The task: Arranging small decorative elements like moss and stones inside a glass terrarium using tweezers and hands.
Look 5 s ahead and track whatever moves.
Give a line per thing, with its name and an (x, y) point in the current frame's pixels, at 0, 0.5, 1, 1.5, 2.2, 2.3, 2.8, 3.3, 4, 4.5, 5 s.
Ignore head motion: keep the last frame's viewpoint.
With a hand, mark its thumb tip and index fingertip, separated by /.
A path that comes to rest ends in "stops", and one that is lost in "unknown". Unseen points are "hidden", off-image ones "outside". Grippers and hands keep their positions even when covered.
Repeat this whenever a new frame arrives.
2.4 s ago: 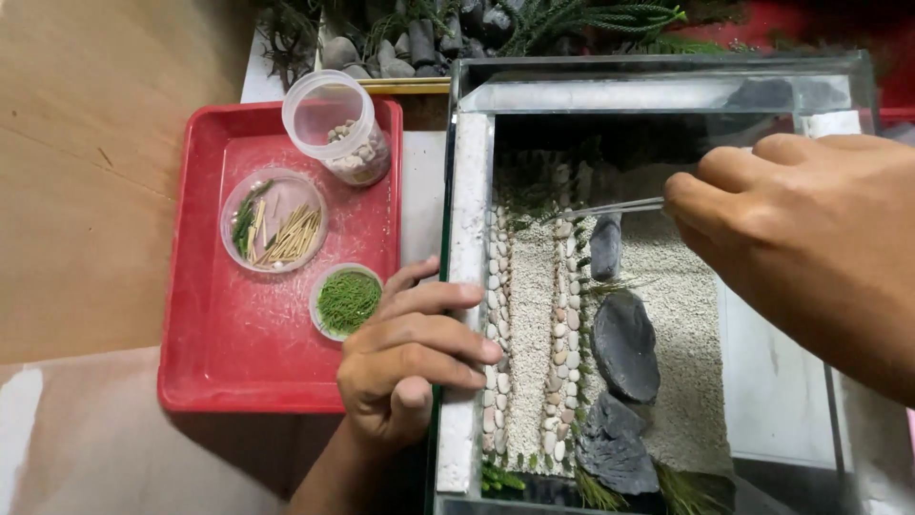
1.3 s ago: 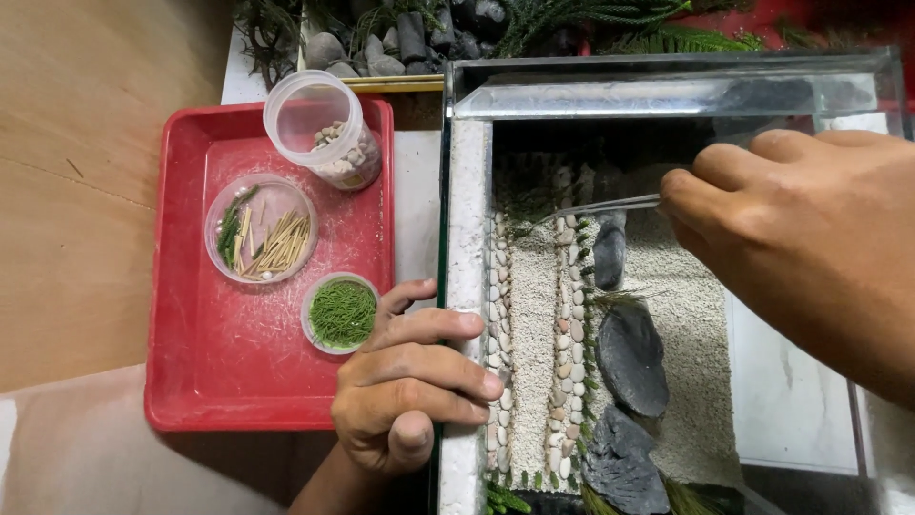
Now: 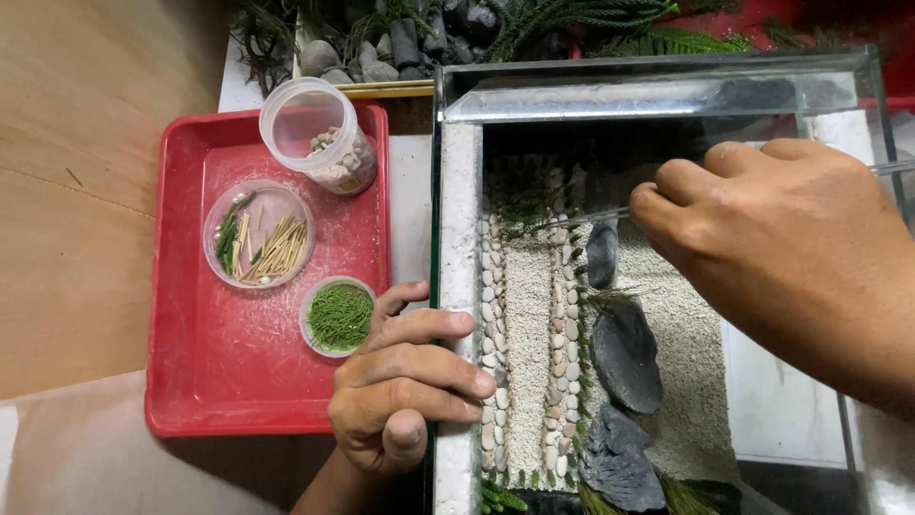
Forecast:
long metal tweezers: (608, 213) (606, 214) (604, 217) (603, 218) (596, 222) (596, 223) (597, 221) (621, 223) (611, 232) (621, 230) (626, 227)
right hand: (697, 210)/(698, 246) (694, 212)/(685, 244) (692, 217)/(681, 245) (687, 212)/(676, 242) (683, 211)/(673, 243) (683, 213)/(675, 245) (684, 213)/(676, 246) (699, 214)/(718, 261) (702, 225)/(697, 263) (713, 217)/(720, 269) (705, 219)/(722, 260)

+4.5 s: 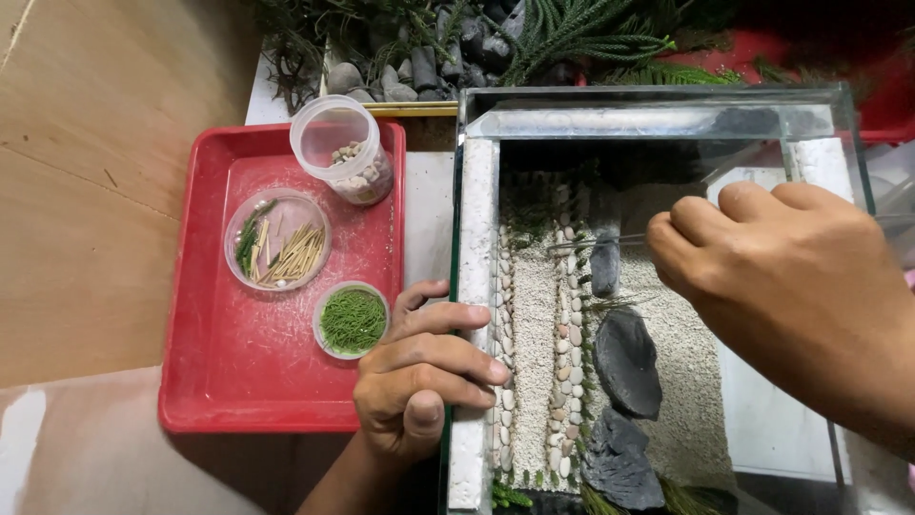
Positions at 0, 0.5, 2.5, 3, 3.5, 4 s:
long metal tweezers: (622, 239) (626, 236) (691, 84) (652, 149) (633, 227) (663, 279)
left hand: (430, 400)/(486, 405) (424, 389)/(484, 398) (594, 310)/(601, 317) (619, 354)/(621, 337) (406, 412)/(434, 414) (361, 505)/(394, 489)
right hand: (706, 228)/(713, 275) (699, 230)/(714, 267) (741, 47)/(740, 58) (690, 76)/(693, 107) (657, 205)/(676, 177) (680, 305)/(679, 270)

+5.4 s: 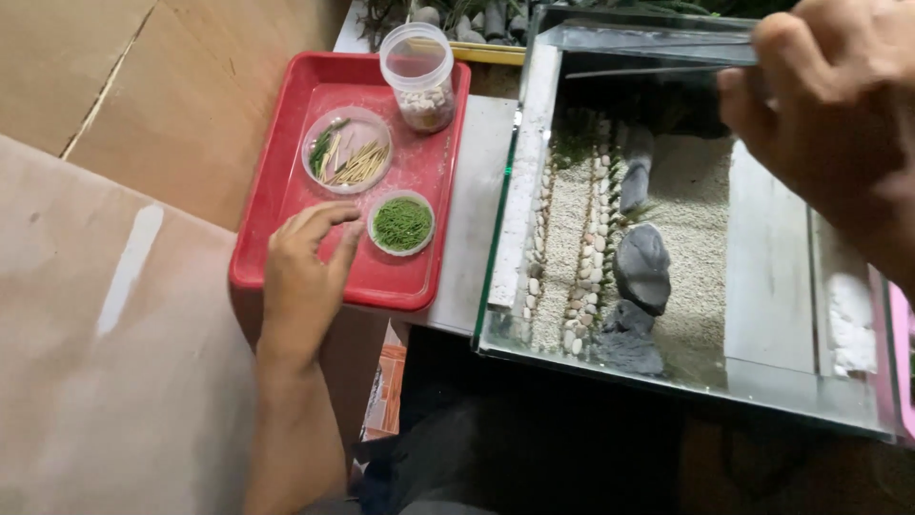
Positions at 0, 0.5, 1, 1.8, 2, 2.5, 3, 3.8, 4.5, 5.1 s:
left hand: (359, 227)/(361, 214) (377, 243)/(373, 227) (395, 233)/(386, 215) (394, 215)/(395, 215) (376, 203)/(383, 203) (380, 207)/(376, 185) (391, 210)/(395, 206) (387, 210)/(386, 191) (383, 206)/(383, 204) (397, 216)/(398, 208)
right hand: (736, 59)/(780, 55) (746, 65)/(768, 47) (745, 65)/(769, 52) (741, 67)/(763, 50) (736, 68)/(762, 53) (736, 59)/(764, 49) (732, 64)/(761, 57) (731, 63)/(761, 63) (740, 59)/(766, 54) (740, 59)/(768, 49)

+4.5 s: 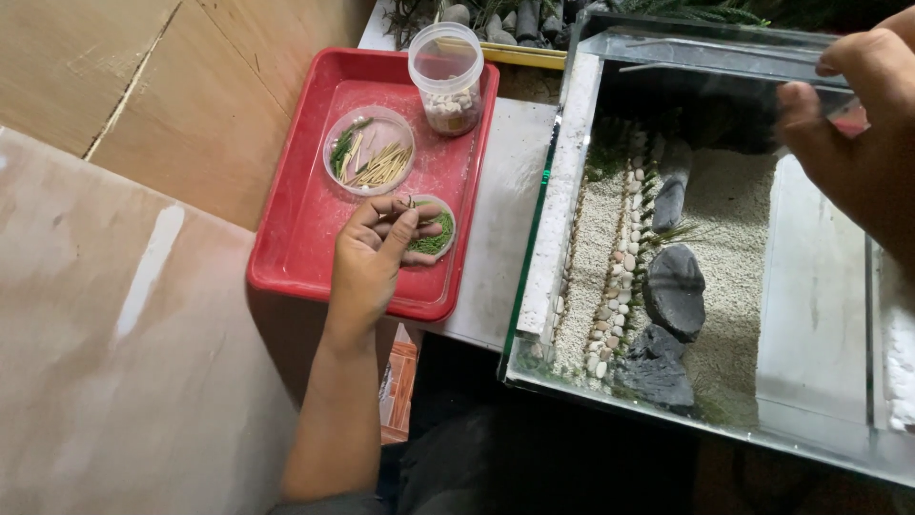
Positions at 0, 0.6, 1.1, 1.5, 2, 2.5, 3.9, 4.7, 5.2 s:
long metal tweezers: (758, 67) (762, 66) (763, 69) (766, 71) (763, 78) (641, 37) (598, 99) stops
small branched moss sprig: (412, 205) (425, 221) (430, 212) (420, 195) (432, 170) (465, 57) (489, 108) stops
left hand: (413, 215)/(412, 212) (425, 224)/(426, 215) (425, 226)/(427, 214) (420, 214)/(419, 201) (429, 185)/(431, 178) (458, 83)/(463, 74) (474, 114)/(481, 108) stops
right hand: (804, 75)/(834, 71) (803, 75)/(835, 66) (806, 78)/(839, 72) (810, 82)/(842, 72) (804, 87)/(839, 77) (687, 40)/(674, 42) (635, 97)/(652, 108) stops

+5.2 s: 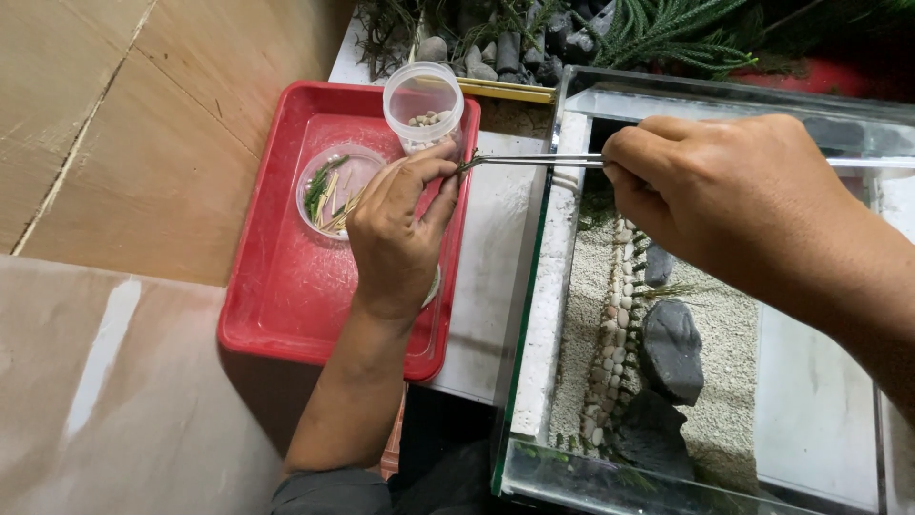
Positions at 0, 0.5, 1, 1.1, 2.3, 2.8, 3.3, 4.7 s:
long metal tweezers: (583, 159) (583, 160) (582, 160) (583, 160) (675, 226) (669, 225) (668, 225) (661, 228)
small branched moss sprig: (469, 163) (470, 163) (470, 163) (471, 163) (590, 221) stops
left hand: (455, 175)/(453, 164) (456, 177)/(457, 164) (458, 177)/(456, 165) (457, 176)/(456, 166) (539, 330)/(568, 330) (532, 317)/(563, 328) stops
right hand: (622, 157)/(640, 173) (622, 158)/(646, 176) (623, 159)/(643, 175) (623, 159)/(647, 178) (776, 247)/(763, 269) (759, 245)/(753, 268) (762, 248)/(751, 268) (748, 240)/(734, 268)

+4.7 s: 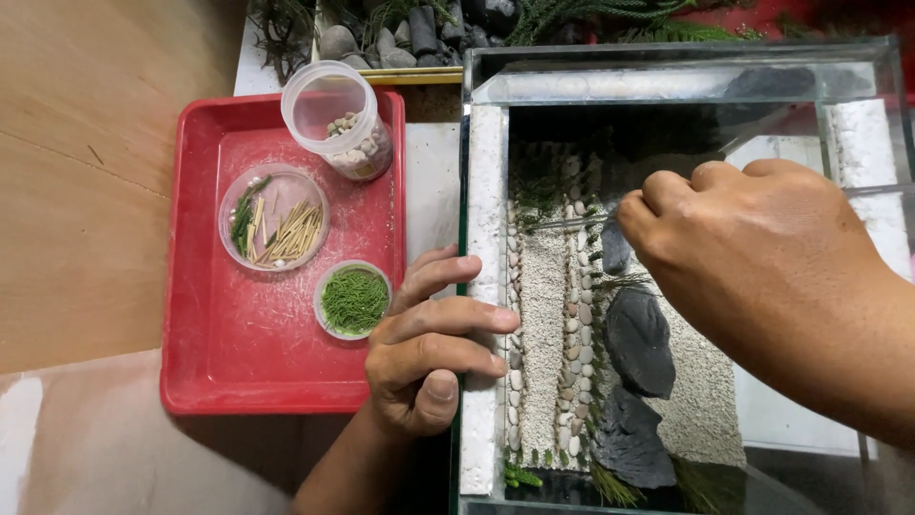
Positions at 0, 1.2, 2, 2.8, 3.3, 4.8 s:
long metal tweezers: (600, 219) (586, 224) (583, 225) (584, 227) (586, 228) (591, 242)
right hand: (693, 220)/(682, 254) (692, 222)/(671, 249) (688, 222)/(666, 246) (687, 227)/(666, 248) (682, 224)/(668, 245) (691, 241)/(675, 265)

